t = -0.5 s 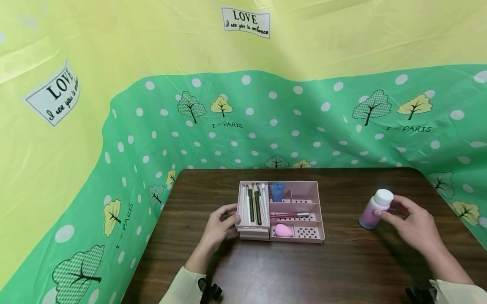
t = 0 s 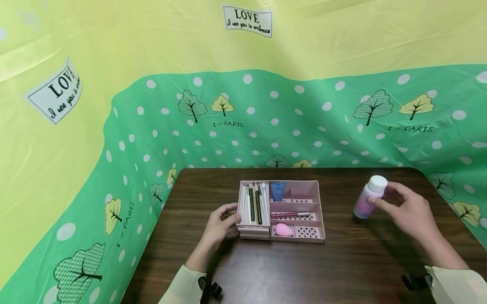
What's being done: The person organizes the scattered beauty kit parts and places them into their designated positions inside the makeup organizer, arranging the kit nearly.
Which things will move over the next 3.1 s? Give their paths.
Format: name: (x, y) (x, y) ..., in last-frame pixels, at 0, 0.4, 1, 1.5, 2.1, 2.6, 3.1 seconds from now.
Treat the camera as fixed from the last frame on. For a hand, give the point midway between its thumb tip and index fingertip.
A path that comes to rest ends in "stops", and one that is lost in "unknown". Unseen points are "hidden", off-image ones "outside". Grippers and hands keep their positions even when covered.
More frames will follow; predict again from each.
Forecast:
pink bottle with white cap: (369, 198) (359, 187) (338, 178) (322, 175) (309, 181) (303, 187) (302, 189)
right hand: (387, 193) (375, 182) (353, 172) (334, 171) (320, 177) (314, 186) (314, 189)

